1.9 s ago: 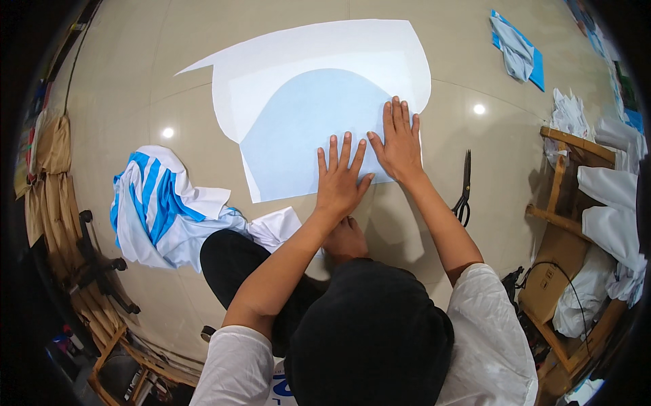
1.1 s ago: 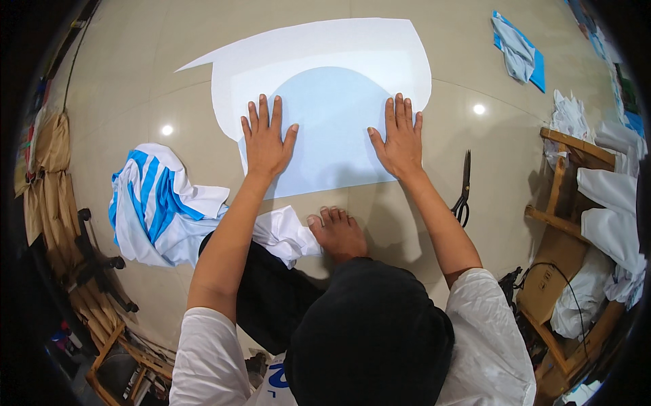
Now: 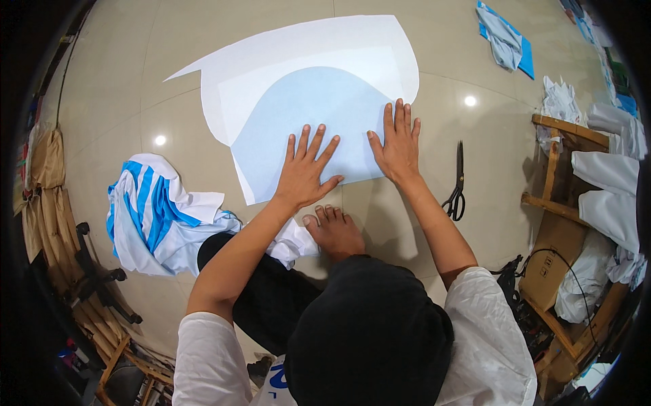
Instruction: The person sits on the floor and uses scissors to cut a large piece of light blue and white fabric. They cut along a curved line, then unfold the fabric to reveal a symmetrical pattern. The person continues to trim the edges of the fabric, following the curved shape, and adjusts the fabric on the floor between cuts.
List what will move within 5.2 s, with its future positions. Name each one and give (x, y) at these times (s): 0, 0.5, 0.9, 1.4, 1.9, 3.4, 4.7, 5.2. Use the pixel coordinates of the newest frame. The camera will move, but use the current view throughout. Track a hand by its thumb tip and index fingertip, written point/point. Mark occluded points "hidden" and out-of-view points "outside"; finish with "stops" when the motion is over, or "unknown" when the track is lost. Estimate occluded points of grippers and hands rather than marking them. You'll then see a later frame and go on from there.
left hand: (341, 177)/(337, 138) (342, 180)/(338, 142) (309, 177)/(280, 151) (318, 179)/(287, 151) (386, 161)/(380, 129) (334, 93)/(320, 66) (396, 169)/(398, 179) (396, 169)/(397, 181)
right hand: (371, 133)/(391, 106) (368, 137)/(387, 108) (369, 136)/(389, 108) (407, 166)/(426, 148) (401, 163)/(411, 162) (409, 162)/(409, 166) (416, 165)/(415, 169) (445, 211)/(455, 204)

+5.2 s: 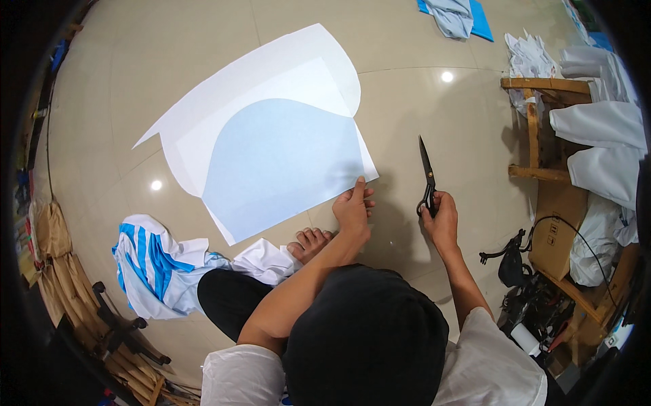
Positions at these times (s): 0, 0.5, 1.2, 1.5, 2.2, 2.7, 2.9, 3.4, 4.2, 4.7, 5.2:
black scissors: (429, 181) (406, 223) (390, 205) (390, 206) (389, 206) (388, 206) (388, 206) (386, 205) (381, 203) (379, 200) (375, 201)
right hand: (426, 207)/(435, 196) (407, 239)/(416, 248) (389, 222)/(405, 231) (387, 222)/(402, 230) (387, 222)/(403, 231) (389, 223)/(400, 232) (390, 224)/(399, 232) (386, 224)/(395, 230) (379, 223)/(389, 231) (378, 219)/(386, 228) (374, 220)/(378, 228)

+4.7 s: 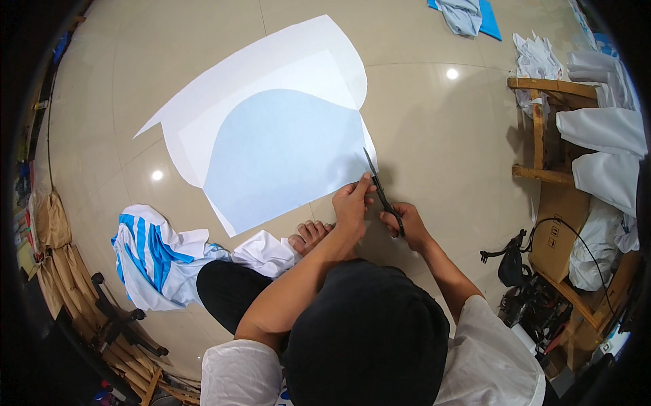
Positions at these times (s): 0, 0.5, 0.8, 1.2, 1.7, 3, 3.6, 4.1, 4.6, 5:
black scissors: (382, 195) (379, 195) (379, 194) (378, 193) (375, 193) (373, 183) (373, 182) (373, 183) (372, 171) (372, 171)
right hand: (380, 214)/(389, 224) (377, 215)/(381, 223) (376, 213)/(380, 222) (374, 213)/(379, 222) (370, 213)/(371, 222) (368, 201)/(371, 212) (368, 201)/(371, 211) (368, 204)/(373, 214) (367, 189)/(369, 201) (366, 189)/(369, 200)

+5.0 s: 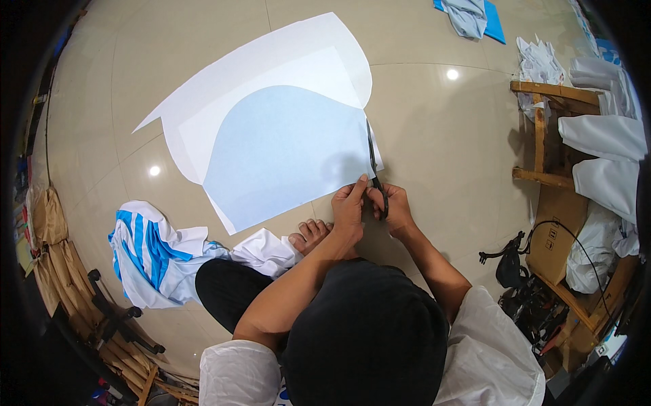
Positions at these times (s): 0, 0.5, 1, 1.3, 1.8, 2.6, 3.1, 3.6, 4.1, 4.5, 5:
light blue and white fabric: (270, 123) (269, 123) (269, 123) (269, 123) (270, 123) (269, 123) (269, 124) (274, 124) (269, 117) (266, 109) (260, 105)
black scissors: (374, 171) (374, 171) (373, 162) (372, 162) (372, 159) (372, 157) (387, 154) (425, 147) (409, 156) (400, 190) (448, 138)
white triangular fabric scrap: hidden hidden hidden hidden hidden hidden (376, 150) (379, 152) (379, 152) (379, 152) (476, 98)
left hand: (363, 176)/(365, 187) (363, 177)/(365, 187) (361, 176)/(364, 186) (360, 177)/(364, 187) (360, 178)/(362, 189) (359, 179)/(362, 191) (360, 178)/(364, 186) (221, 131)/(191, 126) (211, 106)/(188, 93) (209, 79)/(194, 59) (334, 166)/(325, 149)
right hand: (368, 188)/(370, 199) (368, 188)/(371, 200) (367, 180)/(372, 192) (367, 181)/(371, 192) (368, 177)/(370, 186) (365, 173)/(368, 182) (383, 171)/(388, 180) (415, 164)/(423, 177) (403, 173)/(410, 183) (402, 204)/(417, 214) (441, 154)/(450, 167)

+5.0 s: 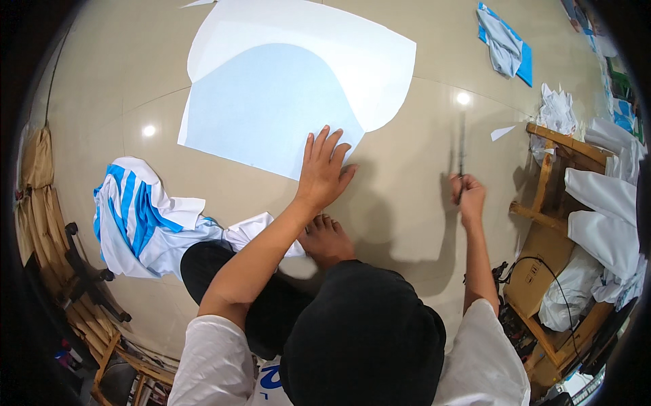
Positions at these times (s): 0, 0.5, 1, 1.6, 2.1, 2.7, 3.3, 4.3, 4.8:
black scissors: (462, 162) (389, 208) (382, 206) (377, 192) (375, 192) (373, 194) (370, 195) (366, 185) (366, 184)
left hand: (351, 165)/(347, 146) (339, 176)/(338, 170) (342, 174)/(343, 168) stops
right hand: (452, 175)/(457, 190) (386, 227)/(399, 238) (380, 227)/(393, 235) (375, 212)/(388, 221) (373, 212)/(386, 221) (371, 212)/(381, 223) (369, 216)/(378, 226) (362, 205)/(372, 217) (361, 204)/(371, 215)

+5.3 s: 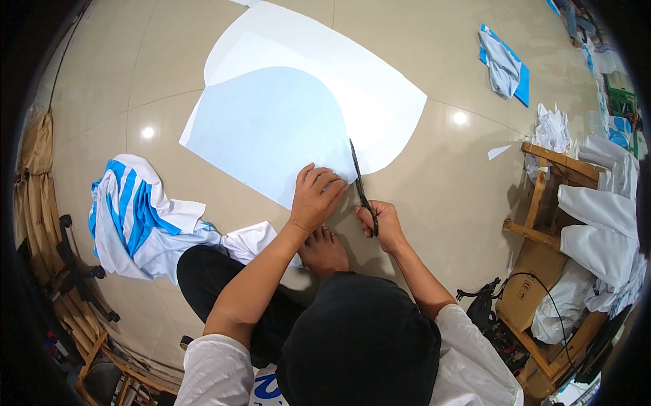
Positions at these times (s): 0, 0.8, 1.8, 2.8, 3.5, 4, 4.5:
black scissors: (361, 189) (360, 189) (358, 178) (358, 165) (356, 156) (356, 147) (357, 146)
right hand: (355, 208)/(364, 221) (355, 209)/(366, 221) (352, 194)/(362, 208) (351, 181)/(359, 195) (351, 173)/(358, 186) (352, 164)/(362, 177) (353, 162)/(363, 175)

